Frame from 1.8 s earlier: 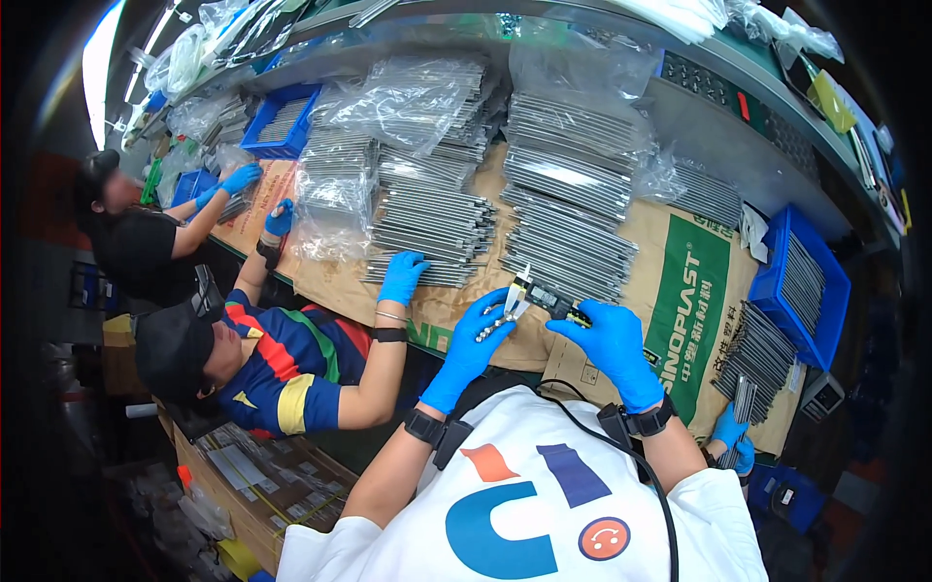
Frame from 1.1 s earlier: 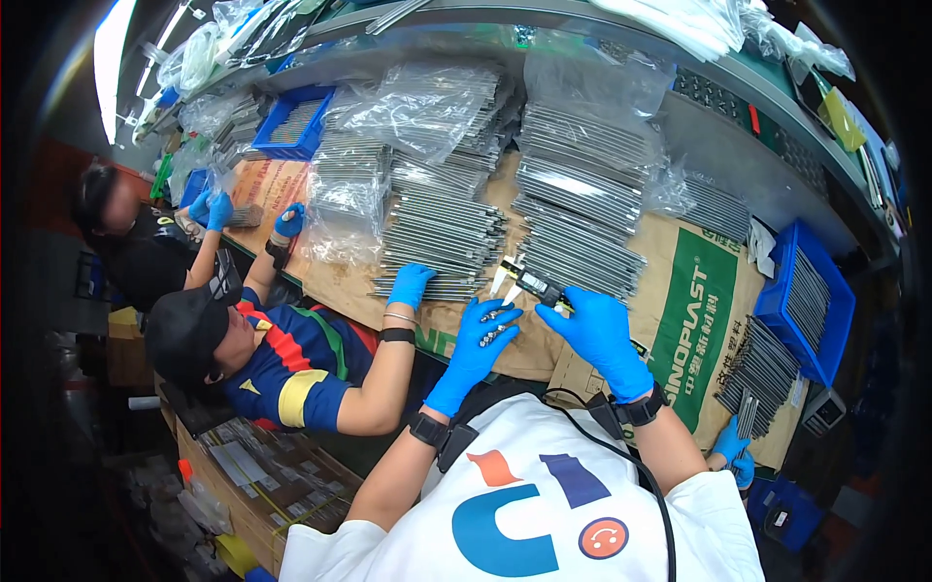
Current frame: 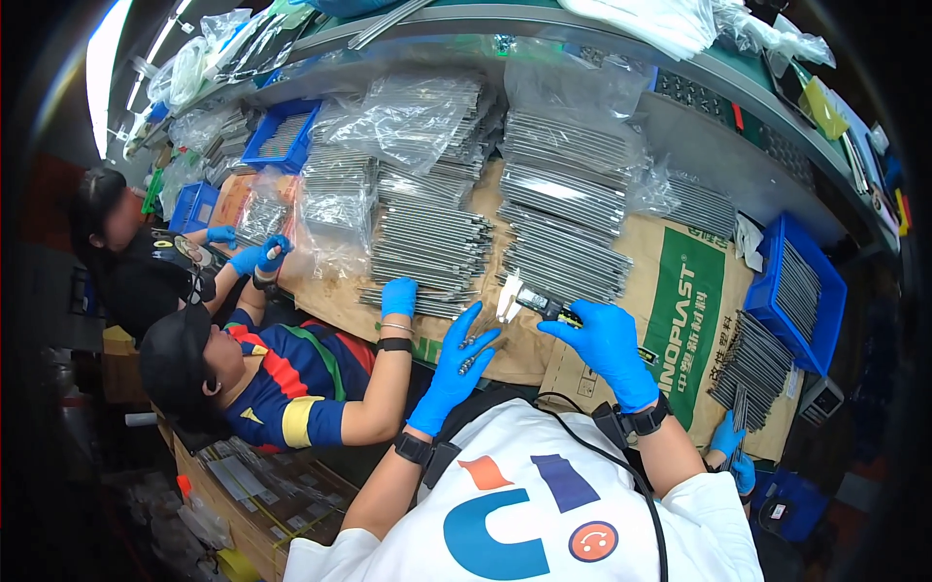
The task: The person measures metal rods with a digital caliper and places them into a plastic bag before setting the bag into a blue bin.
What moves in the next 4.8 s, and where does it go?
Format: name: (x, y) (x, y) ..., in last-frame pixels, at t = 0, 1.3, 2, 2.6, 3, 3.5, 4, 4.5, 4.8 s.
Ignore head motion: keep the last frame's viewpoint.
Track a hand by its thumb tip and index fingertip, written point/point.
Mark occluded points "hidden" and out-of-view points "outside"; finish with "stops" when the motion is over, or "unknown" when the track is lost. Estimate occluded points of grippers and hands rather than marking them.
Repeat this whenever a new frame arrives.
digital caliper: (534, 301) (537, 323) (505, 291) (508, 327) (526, 324) (517, 285) (520, 313) (515, 331) (522, 333)
bunch of metal rods: (469, 358) (489, 347) (468, 331) (472, 319) (469, 334) (467, 337) (467, 307) (478, 310) (477, 315)
left hand: (490, 354)/(478, 309) (511, 358)/(507, 317) (492, 337)/(488, 304) (502, 337)/(481, 296) (500, 354)/(488, 308) (491, 347)/(487, 311) (499, 330)/(481, 287) (513, 338)/(489, 290) (515, 344)/(494, 293)
right hand: (543, 332)/(575, 327) (546, 354)/(577, 349) (508, 321)/(540, 312) (519, 358)/(548, 343) (534, 355)/(568, 350) (528, 315)/(562, 312) (528, 336)/(556, 332) (526, 360)/(558, 352) (532, 363)/(565, 353)

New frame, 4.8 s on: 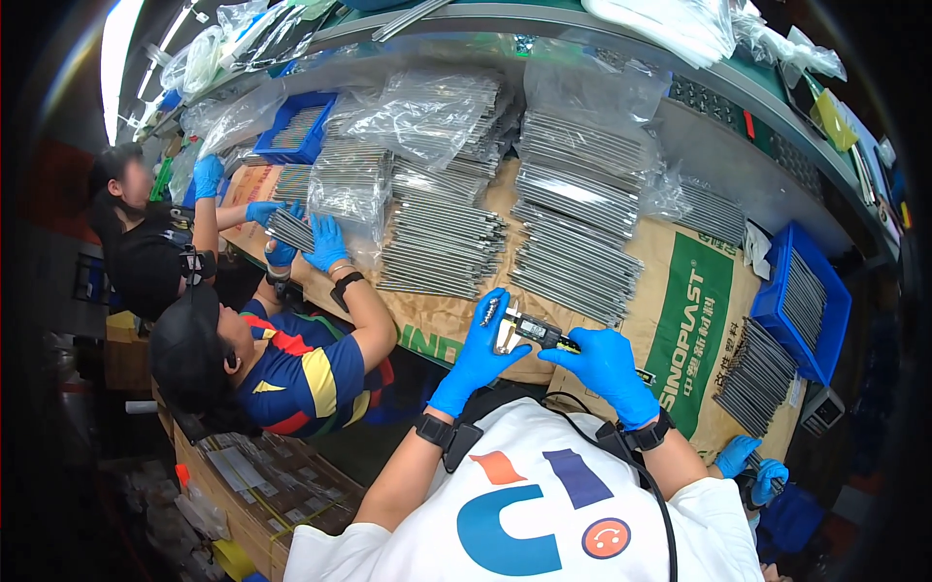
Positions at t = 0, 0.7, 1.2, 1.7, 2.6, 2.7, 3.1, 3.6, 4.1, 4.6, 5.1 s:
digital caliper: (533, 330) (544, 294) (618, 274) (593, 299) (642, 348) (649, 363) (651, 384) (655, 354) (567, 314) (542, 296) (546, 302)
bunch of metal rods: (489, 311) (510, 320) (501, 277) (427, 290) (427, 290) (427, 290) (427, 290) (427, 290) hidden hidden hidden
bunch of metal rods: hidden hidden hidden hidden (557, 303) (564, 301) (550, 329) (549, 319) (484, 329) (496, 321) (499, 332)
left hand: (524, 342)/(506, 290) (525, 329)/(519, 297) (539, 289)/(549, 283) (469, 267)/(475, 255) (577, 312)/(590, 295) (577, 308)/(589, 294) (567, 333)/(571, 327) (549, 325)/(556, 314) (500, 323)/(503, 311) (509, 318)/(506, 302) (514, 330)/(512, 312)
right hand: (542, 360)/(574, 352) (550, 315)/(577, 317) (616, 297)/(633, 307) (594, 320)/(611, 323) (639, 369)/(654, 378) (643, 383)/(656, 388) (644, 402)/(655, 407) (645, 374)/(658, 384) (571, 340)/(590, 341) (548, 324)/(571, 319) (554, 330)/(582, 331)

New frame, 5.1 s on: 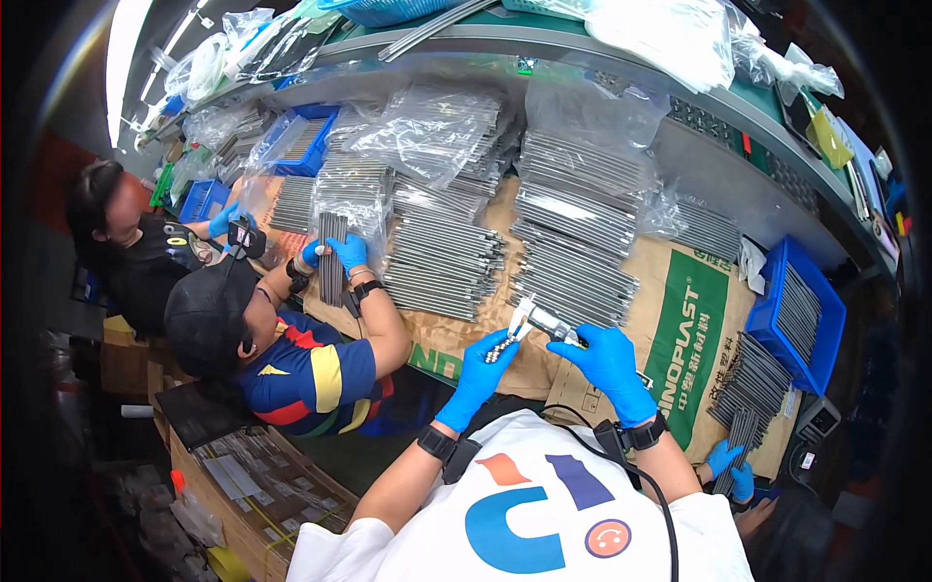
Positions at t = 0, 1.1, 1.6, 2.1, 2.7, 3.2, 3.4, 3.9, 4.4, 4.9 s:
digital caliper: (545, 322) (533, 324) (539, 329) (527, 308) (524, 327) (530, 332) (530, 330) (541, 316) (525, 311) (520, 330)
bunch of metal rods: (498, 349) (486, 351) (491, 357) (483, 366) (483, 350) (488, 354) (488, 353) (479, 364) (477, 340) (480, 345)
left hand: (513, 348)/(511, 330) (506, 348)/(505, 328) (509, 355)/(510, 334) (503, 362)/(506, 341) (504, 348)/(494, 320) (510, 352)/(498, 325) (509, 351)/(498, 322) (501, 363)/(499, 329) (500, 344)/(494, 316) (504, 348)/(492, 316)
right hand: (551, 349)/(579, 349) (539, 351)/(567, 346) (545, 357)/(576, 354) (537, 339)/(570, 333) (533, 355)/(557, 346) (536, 362)/(569, 358) (536, 361)/(568, 357) (549, 346)/(582, 340) (526, 339)/(556, 333) (528, 358)/(559, 354)

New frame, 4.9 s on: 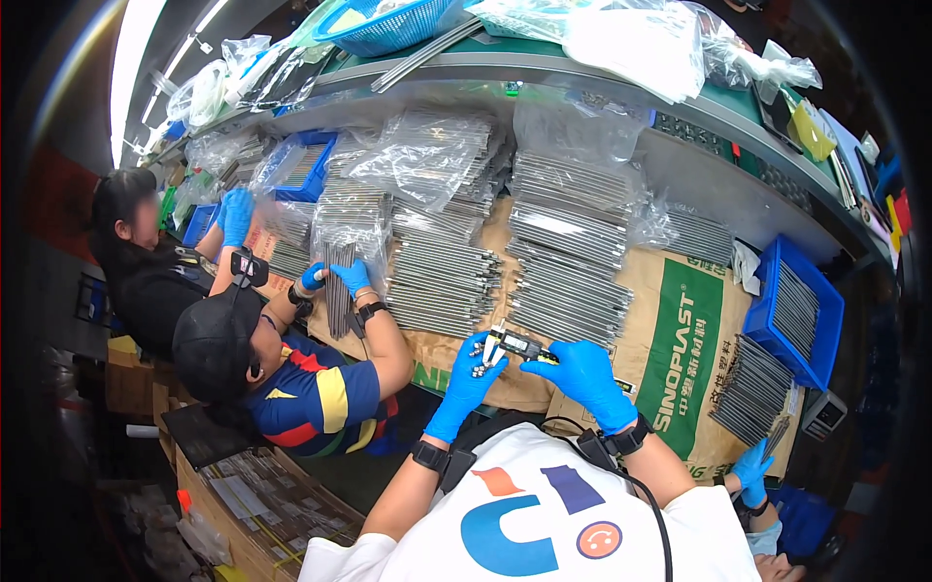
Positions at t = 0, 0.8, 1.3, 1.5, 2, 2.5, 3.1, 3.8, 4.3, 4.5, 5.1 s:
digital caliper: (517, 345) (501, 324) (518, 346) (519, 349) (535, 342) (512, 320) (516, 354) (530, 330) (519, 332) (514, 354) (515, 355)
left hand: (502, 363)/(490, 333) (494, 370)/(494, 343) (499, 365)/(489, 333) (501, 367)/(490, 335) (495, 375)/(493, 347) (497, 365)/(496, 338) (502, 365)/(489, 333) (490, 382)/(495, 359) (498, 363)/(491, 330) (505, 364)/(492, 328) (508, 367)/(495, 332)
right hand: (525, 371)/(556, 367) (513, 349)/(545, 342) (523, 372)/(552, 367) (525, 375)/(554, 370) (541, 368)/(574, 365) (517, 346)/(544, 341) (525, 380)/(553, 373) (539, 358)/(570, 354) (523, 360)/(550, 353) (521, 381)/(547, 370) (523, 383)/(553, 376)

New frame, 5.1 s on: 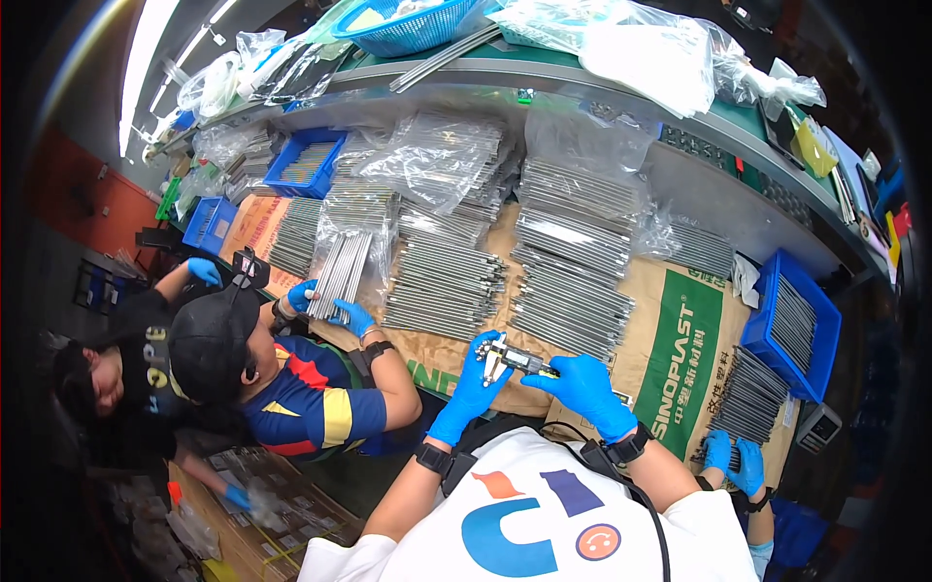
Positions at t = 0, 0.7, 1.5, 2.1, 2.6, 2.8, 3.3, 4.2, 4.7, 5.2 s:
digital caliper: (518, 358) (524, 323) (514, 361) (534, 355) (540, 318) (585, 296) (609, 316) (626, 332) (644, 373) (642, 379)
bunch of metal rods: (485, 356) (478, 364) (481, 346) (467, 361) (510, 343) (526, 311) (455, 311) (436, 330) hidden hidden
left hand: (510, 370)/(499, 334) (497, 375)/(502, 353) (509, 368)/(497, 329) (499, 383)/(496, 351) (522, 356)/(525, 339) (534, 330)/(541, 314) (493, 304)/(495, 295) (524, 343)/(538, 323) (566, 350)/(575, 342) (546, 356)/(554, 348)
right hand: (526, 386)/(555, 380) (533, 349)/(565, 345) (523, 387)/(552, 382) (542, 381)/(570, 374) (543, 339)/(566, 341) (579, 317)/(598, 325) (609, 336)/(629, 348) (622, 350)/(638, 366) (638, 392)/(650, 401) (633, 399)/(645, 411)

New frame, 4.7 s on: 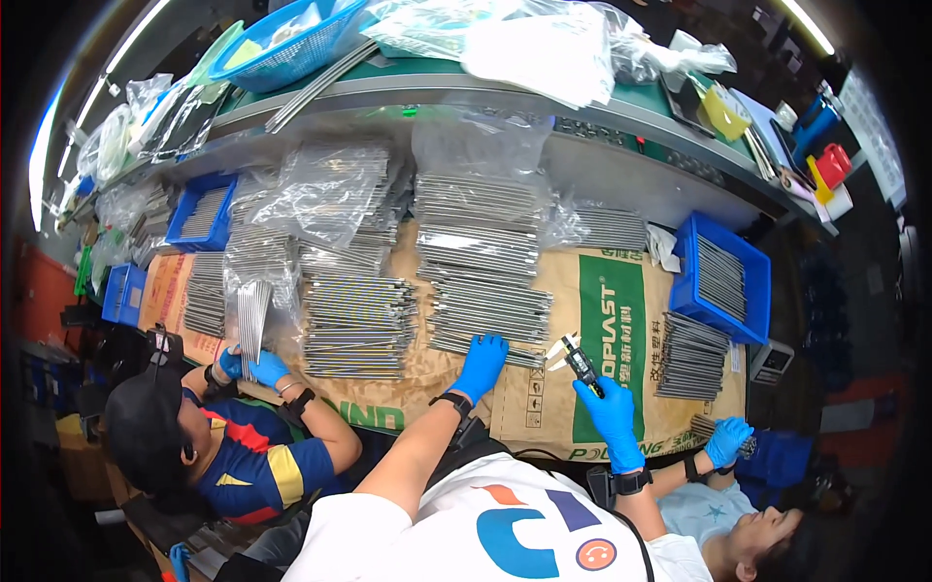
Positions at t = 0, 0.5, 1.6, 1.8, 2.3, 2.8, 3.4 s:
digital caliper: (580, 365) (579, 371) (467, 355) (466, 355) (468, 359) (473, 351) (456, 360)
bunch of metal rods: (486, 354) (473, 363) (429, 383) (430, 382) (430, 392) (414, 419) (417, 394)
left hand: (495, 357)/(502, 347) (476, 369)/(482, 359) (443, 378)/(438, 365) (443, 379)/(438, 367) (444, 385)/(439, 372) (434, 406)/(436, 390) (437, 387)/(433, 371)
right hand: (578, 385)/(593, 390) (575, 393)/(589, 400) (476, 381)/(494, 367) (477, 381)/(498, 370) (479, 384)/(501, 374) (487, 376)/(506, 362) (468, 383)/(489, 369)

